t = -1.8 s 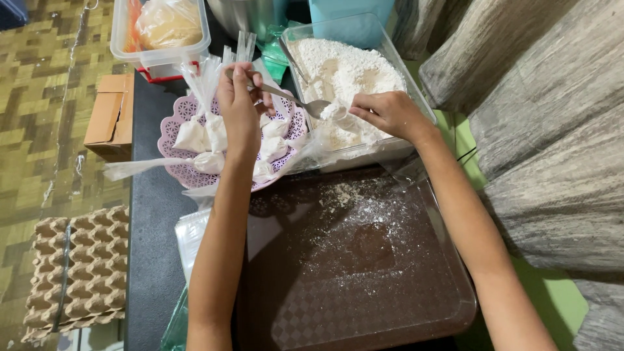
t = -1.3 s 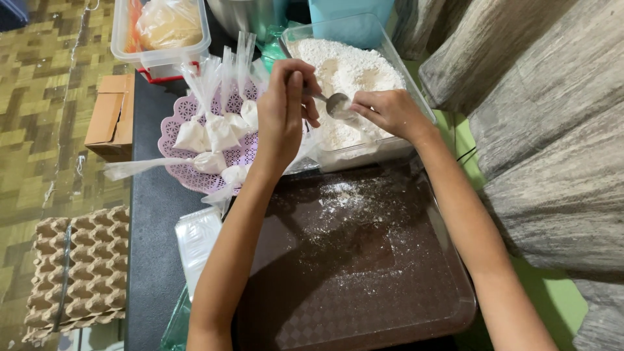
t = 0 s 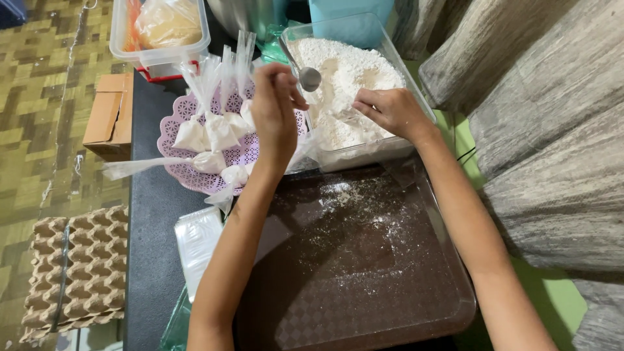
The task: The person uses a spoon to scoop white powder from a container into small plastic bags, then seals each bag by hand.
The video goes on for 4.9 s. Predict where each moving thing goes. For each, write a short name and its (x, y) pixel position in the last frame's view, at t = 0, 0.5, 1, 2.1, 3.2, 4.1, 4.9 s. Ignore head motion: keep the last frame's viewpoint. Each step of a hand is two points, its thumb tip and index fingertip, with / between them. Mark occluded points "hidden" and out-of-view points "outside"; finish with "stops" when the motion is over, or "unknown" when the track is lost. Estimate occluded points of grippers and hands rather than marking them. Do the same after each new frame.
metal spoon: (303, 78) (312, 101) (310, 106) (276, 92) (290, 97) (327, 100) (317, 91)
left hand: (281, 76)/(288, 74) (292, 90)/(301, 89) (266, 86)/(280, 82) (221, 67)/(234, 68) (245, 66)/(259, 67) (302, 79)/(317, 81) (282, 73)/(299, 67)

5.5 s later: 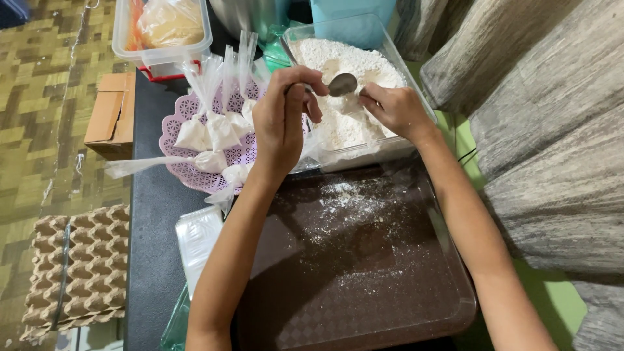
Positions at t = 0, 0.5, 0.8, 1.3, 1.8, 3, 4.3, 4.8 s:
metal spoon: (331, 87) (326, 86) (298, 86) (313, 94) (319, 88) hidden hidden hidden
left hand: (298, 85)/(317, 82) (289, 83)/(310, 79) (253, 69)/(273, 71) (278, 75)/(294, 74) (269, 77)/(285, 74) (340, 104)/(348, 93) (345, 103)/(340, 99) (345, 105)/(344, 103)
right hand: (361, 102)/(364, 94) (363, 100)/(367, 100) (363, 99)/(367, 100) (364, 97)/(369, 100) (386, 91)/(387, 98) (389, 89)/(386, 94) (390, 86)/(391, 93) (372, 95)/(376, 103)

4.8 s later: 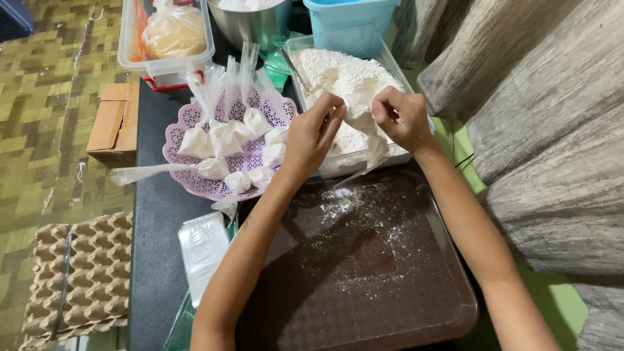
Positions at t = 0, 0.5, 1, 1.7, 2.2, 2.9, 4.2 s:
metal spoon: hidden hidden hidden (326, 136) (315, 130) (304, 117) (287, 101)
small clear plastic bag: (372, 138) (351, 157) (367, 148) (395, 154) (376, 158) (398, 144) (369, 172)
left hand: (344, 111)/(344, 110) (334, 106)/(335, 106) (324, 100)/(324, 94) (326, 102)/(332, 105) (298, 96)/(312, 109) (269, 85)/(286, 94) (232, 85)/(253, 83)
right hand: (370, 102)/(374, 109) (367, 114)/(371, 118) (385, 103)/(388, 110) (407, 108)/(412, 116) (355, 107)/(366, 111) (425, 90)/(431, 108) (356, 108)/(363, 123)

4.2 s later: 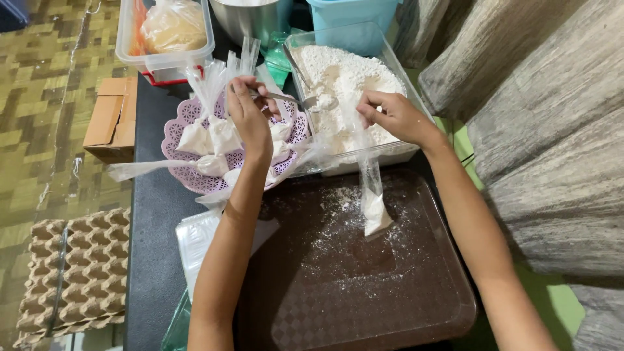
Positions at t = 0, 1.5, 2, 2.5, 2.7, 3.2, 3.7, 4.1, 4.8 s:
metal spoon: (288, 98) (292, 99) (293, 107) (300, 102) (306, 104) (315, 97) (324, 103) (324, 94) (292, 89)
left hand: (232, 81)/(253, 79) (234, 70)/(256, 77) (237, 67)/(261, 74) (253, 67)/(276, 73) (264, 66)/(284, 74) (279, 71)/(299, 77) (296, 80)/(315, 83) (296, 86)/(315, 89) (252, 70)/(272, 73)
right hand: (357, 106)/(363, 122) (357, 112)/(366, 118) (349, 114)/(352, 115) (345, 114)/(351, 115) (348, 114)/(354, 115) (350, 107)/(356, 111) (352, 108)/(356, 109) (350, 105)/(357, 107) (357, 103)/(362, 105)

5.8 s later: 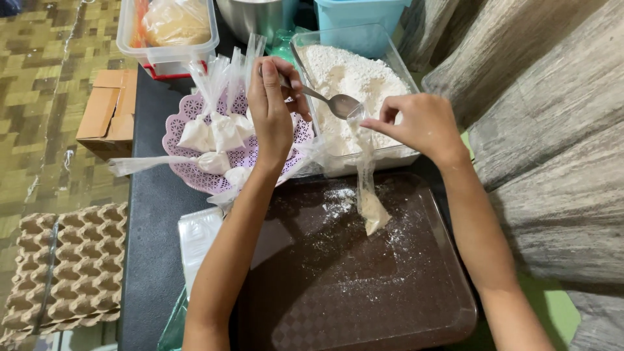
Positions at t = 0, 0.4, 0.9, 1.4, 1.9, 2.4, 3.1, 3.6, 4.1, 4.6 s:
metal spoon: (318, 96) (321, 95) (320, 97) (320, 95) (308, 95) (330, 131) (323, 122) (305, 91) (301, 94) (293, 99)
left hand: (269, 64)/(292, 75) (270, 63)/(293, 73) (276, 63)/(297, 76) (273, 62)/(295, 73) (274, 65)/(292, 77) (312, 87)/(327, 97) (289, 83)/(309, 93) (243, 72)/(267, 71) (243, 65)/(264, 70) (234, 60)/(258, 69)
right hand: (361, 128)/(387, 128) (358, 116)/(367, 129) (374, 115)/(380, 123) (374, 113)/(385, 121) (363, 115)/(371, 116) (361, 114)/(372, 117) (371, 122)/(372, 118) (365, 126)/(368, 121) (358, 126)/(364, 127) (358, 126)/(359, 125)

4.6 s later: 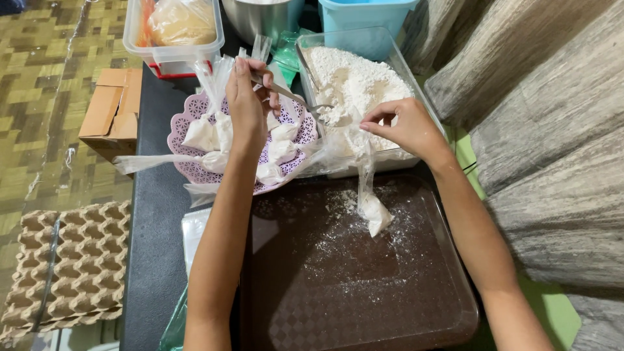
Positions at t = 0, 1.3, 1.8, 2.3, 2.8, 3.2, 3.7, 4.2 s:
metal spoon: (297, 99) (309, 103) (338, 107) (349, 109) (344, 96) (338, 95) (329, 119) (325, 123)
left hand: (240, 60)/(263, 70) (260, 61)/(282, 71) (318, 75)/(335, 81) (321, 80)/(340, 91) (307, 79)/(328, 85) (301, 76)/(320, 83) (319, 83)/(326, 89) (318, 93)/(308, 77)
right hand: (361, 127)/(362, 126) (360, 131)/(364, 132) (362, 130)/(364, 129) (367, 128)/(370, 123) (367, 128)/(370, 124) (366, 125)/(370, 127) (370, 132)/(374, 125) (374, 130)/(378, 124)

